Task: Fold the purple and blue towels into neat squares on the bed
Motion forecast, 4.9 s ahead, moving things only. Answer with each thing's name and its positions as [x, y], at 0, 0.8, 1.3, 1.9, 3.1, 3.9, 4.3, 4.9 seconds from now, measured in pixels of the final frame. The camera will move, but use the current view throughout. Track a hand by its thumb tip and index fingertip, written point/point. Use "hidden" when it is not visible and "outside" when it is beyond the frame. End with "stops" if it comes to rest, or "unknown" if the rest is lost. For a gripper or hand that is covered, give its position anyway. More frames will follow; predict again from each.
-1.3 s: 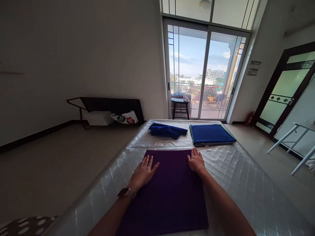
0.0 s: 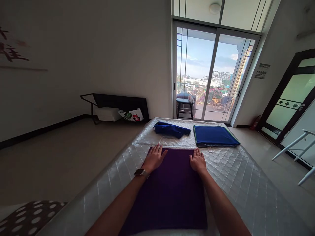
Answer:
left hand: [168, 152]/[163, 146] [154, 165]/[150, 157] [158, 161]/[152, 154] [176, 176]/[176, 166] [150, 173]/[147, 164] [170, 182]/[171, 167] [171, 166]/[169, 158] [156, 166]/[154, 158]

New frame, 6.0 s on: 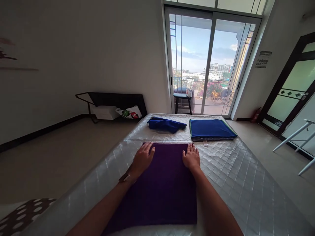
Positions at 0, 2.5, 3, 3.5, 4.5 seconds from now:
purple towel: [161, 182] outside hidden [216, 104] [209, 130]
left hand: [154, 147]/[154, 144] outside [147, 150]/[147, 144] [187, 84]/[187, 85] [195, 141]/[197, 141]
right hand: [184, 150]/[189, 143] [314, 208]/[300, 188] outside [253, 88]/[254, 86] [233, 138]/[232, 138]

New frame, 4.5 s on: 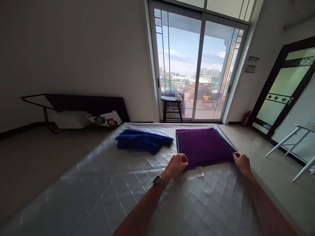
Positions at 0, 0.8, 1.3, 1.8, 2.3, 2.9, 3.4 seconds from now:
blue towel: [144, 142] [144, 142] [133, 144] [155, 140] [139, 130] [135, 148] [126, 147]
left hand: [185, 163]/[188, 163] [180, 158]/[180, 154] [167, 154]/[169, 144] [156, 151]/[158, 147] [142, 121]/[146, 124] [146, 123]/[144, 128] [127, 116]/[130, 108]
right hand: [234, 154]/[231, 154] [183, 149]/[180, 143] [152, 143]/[148, 136] [169, 122]/[167, 114] [137, 127]/[149, 129] [134, 119]/[147, 120] [133, 117]/[136, 116]

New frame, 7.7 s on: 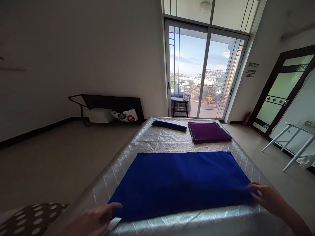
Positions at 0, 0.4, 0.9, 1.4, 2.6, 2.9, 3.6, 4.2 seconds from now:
left hand: [113, 217]/[121, 208] [166, 159]/[166, 154] [153, 158]/[153, 151] [151, 158]/[150, 150] [153, 158]/[154, 151] [154, 159]/[154, 152] [153, 158]/[154, 151] [151, 158]/[152, 151]
right hand: [248, 190]/[244, 191] [188, 158]/[187, 153] [186, 158]/[186, 151] [212, 156]/[212, 150] [171, 163]/[170, 155] [195, 158]/[195, 152] [207, 153]/[207, 149] [195, 157]/[195, 151]

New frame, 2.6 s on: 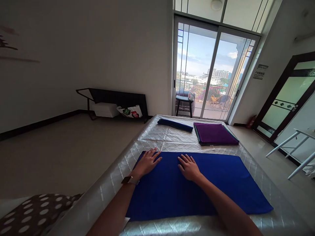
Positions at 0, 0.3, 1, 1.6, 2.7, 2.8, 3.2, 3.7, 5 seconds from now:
left hand: [159, 158]/[160, 151] [160, 159]/[160, 151] [159, 158]/[160, 150] [157, 158]/[158, 150] [147, 152]/[148, 150] [145, 151]/[147, 149] [153, 156]/[151, 151] [152, 157]/[150, 150] [156, 154]/[156, 149]
right hand: [178, 164]/[177, 156] [202, 161]/[201, 154] [214, 157]/[214, 152] [202, 160]/[201, 153] [208, 158]/[204, 151] [194, 160]/[191, 153] [180, 162]/[179, 154] [209, 160]/[208, 153] [210, 154]/[208, 150]

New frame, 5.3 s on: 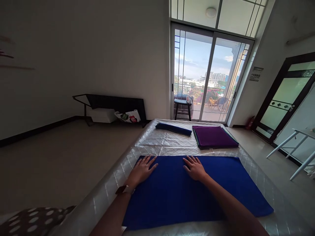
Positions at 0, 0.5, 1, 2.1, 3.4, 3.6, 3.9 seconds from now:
right hand: [183, 165]/[182, 158] [212, 162]/[213, 159] unknown

